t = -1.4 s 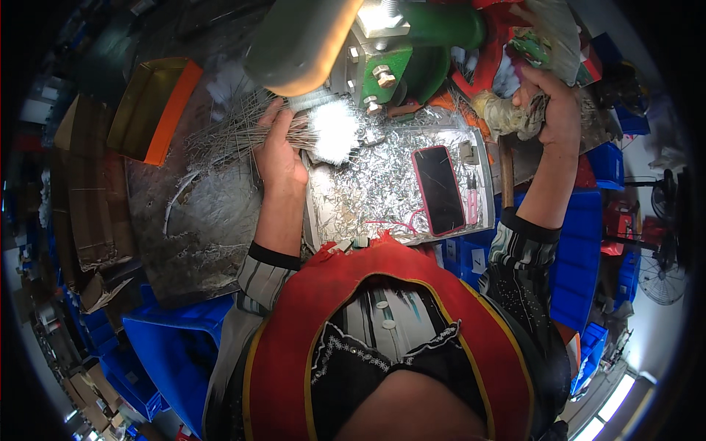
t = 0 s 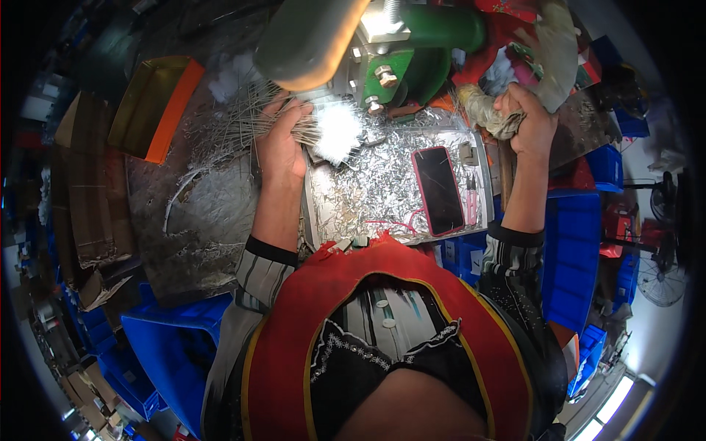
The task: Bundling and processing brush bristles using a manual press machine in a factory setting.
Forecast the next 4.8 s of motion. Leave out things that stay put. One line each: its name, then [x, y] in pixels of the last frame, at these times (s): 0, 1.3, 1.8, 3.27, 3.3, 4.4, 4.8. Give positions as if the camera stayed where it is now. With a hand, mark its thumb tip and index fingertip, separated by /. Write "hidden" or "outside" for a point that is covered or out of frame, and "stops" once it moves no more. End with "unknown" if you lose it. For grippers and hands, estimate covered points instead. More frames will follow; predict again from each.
cloth-wrapped press handwheel: [554, 66] [558, 61] [556, 72] [557, 77] [559, 78] [560, 52] [558, 69]
left hand: [300, 108]/[288, 93] [295, 114]/[278, 99] [296, 104]/[279, 91] [289, 114]/[287, 106] [291, 113]/[290, 104] [295, 110]/[287, 100] [305, 114]/[302, 108]

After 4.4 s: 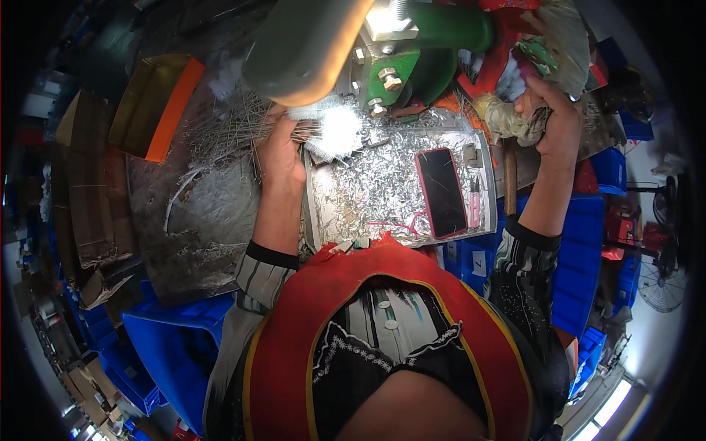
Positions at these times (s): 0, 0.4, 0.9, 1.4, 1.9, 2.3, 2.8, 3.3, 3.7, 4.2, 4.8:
cloth-wrapped press handwheel: [566, 55] [564, 72] [565, 63] [563, 73] [562, 54] [565, 72] [564, 62] [562, 71] [562, 60] [562, 71] [563, 64]
left hand: [295, 111]/[287, 101] [305, 116]/[302, 110] [294, 117]/[295, 110] [296, 115]/[297, 106] [293, 112]/[292, 105] [285, 115]/[285, 106] [285, 114]/[283, 106] [288, 111]/[287, 101] [288, 109]/[285, 102] [303, 113]/[295, 100] [294, 114]/[284, 102]
right hand: [532, 82]/[531, 94] [518, 90]/[518, 98] [526, 86]/[520, 92] [516, 92]/[516, 101] [530, 77]/[529, 92] [518, 90]/[516, 96] [528, 82]/[524, 92] [522, 87]/[521, 100] [528, 77]/[537, 102] [520, 87]/[519, 99] [526, 83]/[520, 91]

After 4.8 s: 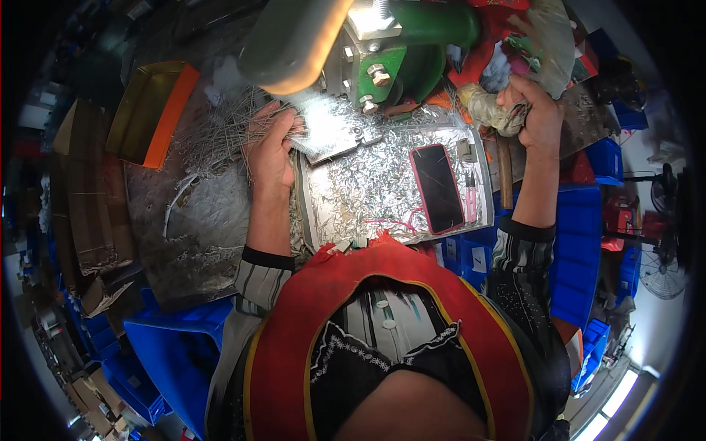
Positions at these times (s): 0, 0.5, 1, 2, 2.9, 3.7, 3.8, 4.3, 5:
cloth-wrapped press handwheel: [553, 55] [551, 69] [549, 57] [554, 47] [555, 55] [551, 72] [550, 69] [552, 55] [553, 56]
right hand: [517, 76]/[512, 83] [504, 86]/[505, 93] [509, 78]/[510, 89] [522, 71]/[520, 87] [518, 73]/[526, 98] [501, 88]/[500, 98] [502, 88]/[502, 97] [510, 77]/[509, 88] [516, 77]/[515, 88]

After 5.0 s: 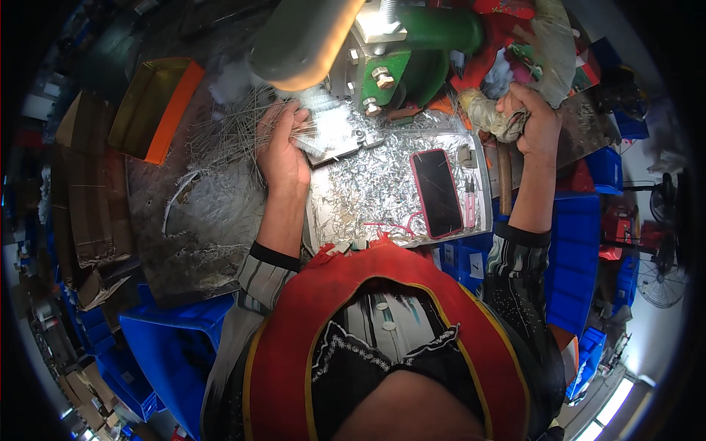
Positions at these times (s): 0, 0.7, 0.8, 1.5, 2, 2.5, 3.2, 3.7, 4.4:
left hand: [289, 111]/[282, 103] [305, 121]/[288, 103] [301, 119]/[288, 102] [297, 112]/[290, 101] [289, 114]/[284, 106] [287, 113]/[282, 105] [289, 110]/[284, 102] stops

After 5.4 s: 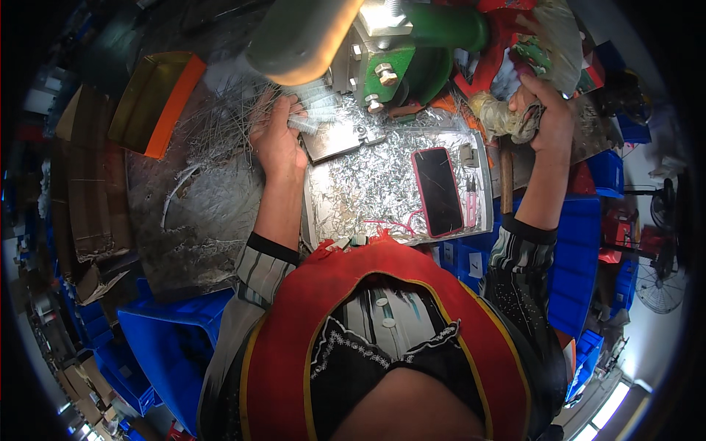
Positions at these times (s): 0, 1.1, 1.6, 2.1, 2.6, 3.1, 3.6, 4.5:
cloth-wrapped press handwheel: [561, 55] [560, 79] [562, 66] [564, 68] [563, 86] [564, 68] [563, 67] [558, 81]
bundle of white wire-stem brushes: [291, 109] [294, 104] [290, 104] [290, 103] [292, 97] [289, 93] [290, 92] [280, 103]
left hand: [285, 98]/[278, 92] [291, 94]/[285, 87] [286, 99]/[288, 92] [282, 99]/[281, 90] [291, 97]/[285, 89] [295, 91]/[280, 84] [306, 87]/[288, 80] [283, 137]/[282, 126]
right hand: [530, 80]/[527, 91] [508, 93]/[509, 107] [522, 86]/[520, 99] [522, 87]/[519, 100] [508, 94]/[508, 107] [523, 84]/[522, 98] [522, 86]/[521, 98] [503, 94]/[508, 89]

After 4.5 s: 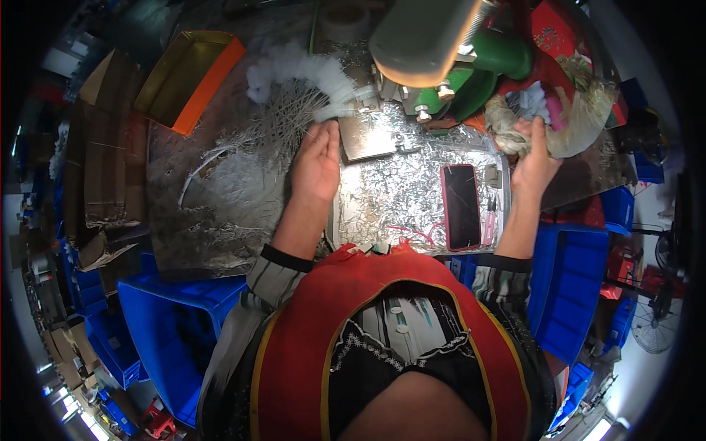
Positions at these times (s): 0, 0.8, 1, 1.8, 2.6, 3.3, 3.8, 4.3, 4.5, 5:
cloth-wrapped press handwheel: [585, 115] [587, 104] [591, 86] [585, 107] stops
bundle of white wire-stem brushes: [314, 99] [302, 99] [304, 91] [186, 148] [219, 187] [190, 174] stops
bundle of white wire-stem brushes: [278, 79] [278, 79] [278, 79] [278, 79] [278, 79] [295, 74] [294, 78] [277, 85] [277, 89] [267, 88]
left hand: [318, 132]/[317, 122] [308, 135]/[278, 84] [306, 123]/[281, 70] [224, 162]/[211, 143] [225, 183]/[215, 164] [217, 165]/[185, 144] [268, 101]/[267, 95] [276, 106]/[282, 104] [280, 107]/[279, 99] [273, 103]/[272, 96]
right hand: [533, 120]/[538, 116] [540, 121]/[558, 104] [569, 103]/[570, 100] [264, 157]/[267, 133] [206, 163]/[193, 136] [288, 115]/[303, 105] [300, 108]/[306, 104] [288, 110]/[294, 112] [291, 107]/[298, 110] [275, 115]/[280, 106]

